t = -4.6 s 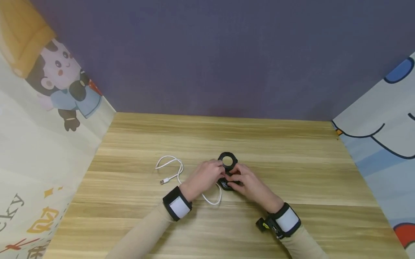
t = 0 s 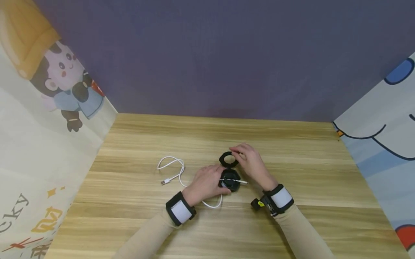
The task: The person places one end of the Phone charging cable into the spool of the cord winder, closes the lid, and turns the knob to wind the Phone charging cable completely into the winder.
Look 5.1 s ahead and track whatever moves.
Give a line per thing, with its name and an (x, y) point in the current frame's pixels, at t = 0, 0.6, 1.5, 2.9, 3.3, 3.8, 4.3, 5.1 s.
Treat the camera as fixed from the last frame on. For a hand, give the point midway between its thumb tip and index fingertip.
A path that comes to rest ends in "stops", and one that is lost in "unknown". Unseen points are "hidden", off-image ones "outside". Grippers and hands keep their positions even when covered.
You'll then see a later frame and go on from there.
right hand: (233, 152) (234, 164) (235, 174) (233, 193) (243, 184) (243, 184) (243, 186) (232, 187)

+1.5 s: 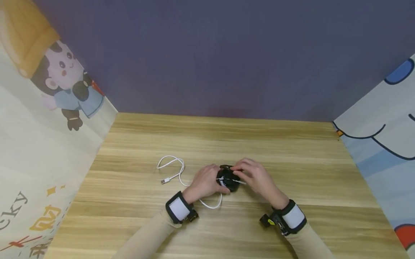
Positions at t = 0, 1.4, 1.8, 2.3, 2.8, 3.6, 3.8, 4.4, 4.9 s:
white charging cable: (181, 176) (181, 175) (181, 175) (181, 175) (181, 176) (181, 176) (180, 176) (180, 176) (197, 196)
right hand: (235, 173) (233, 192) (243, 183) (243, 184) (243, 185) (231, 186) stops

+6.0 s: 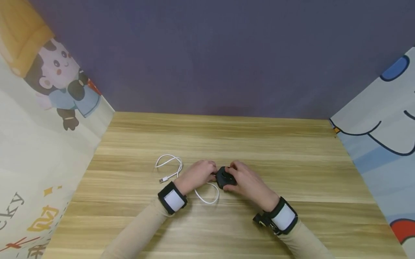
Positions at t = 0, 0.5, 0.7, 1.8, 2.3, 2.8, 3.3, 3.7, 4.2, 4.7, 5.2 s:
black hexagonal cord winder: (225, 178) (225, 177) (225, 178) (229, 178) (228, 178) (227, 166) (226, 152) (223, 147) (222, 145) (217, 144) (215, 141)
white charging cable: (196, 193) (197, 192) (196, 194) (199, 199) (200, 198) (195, 196) (199, 188) (196, 186) (195, 184) (195, 179) (196, 176)
left hand: (219, 180) (219, 180) (219, 180) (231, 180) (230, 179) (231, 166) (230, 154) (227, 149) (226, 147) (222, 146) (218, 143)
right hand: (226, 181) (227, 181) (226, 181) (237, 181) (237, 182) (241, 171) (242, 158) (241, 151) (241, 148) (247, 148) (254, 148)

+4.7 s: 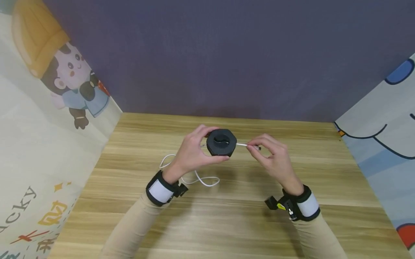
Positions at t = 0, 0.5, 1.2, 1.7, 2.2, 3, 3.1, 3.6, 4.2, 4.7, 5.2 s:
right hand: (250, 148) (257, 148) (265, 150) (271, 149) (268, 155) (250, 149) (247, 148) (241, 150) (244, 150) (251, 150) (259, 150)

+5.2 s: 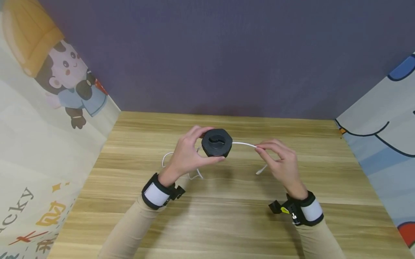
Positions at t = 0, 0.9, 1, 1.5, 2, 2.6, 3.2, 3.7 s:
white charging cable: (199, 173) (236, 143) (236, 143) (237, 140) (237, 141) (238, 147) stops
right hand: (259, 150) (266, 151) (267, 151) (273, 149) (270, 153) (253, 155) (239, 150) (240, 149)

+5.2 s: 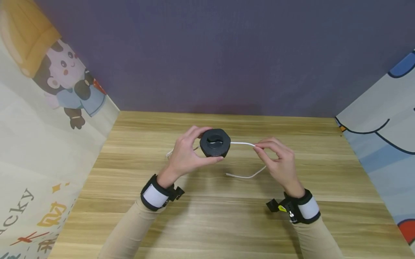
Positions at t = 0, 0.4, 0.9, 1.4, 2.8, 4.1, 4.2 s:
right hand: (257, 149) (259, 149) (262, 148) (266, 148) (238, 147) (245, 147) (246, 147)

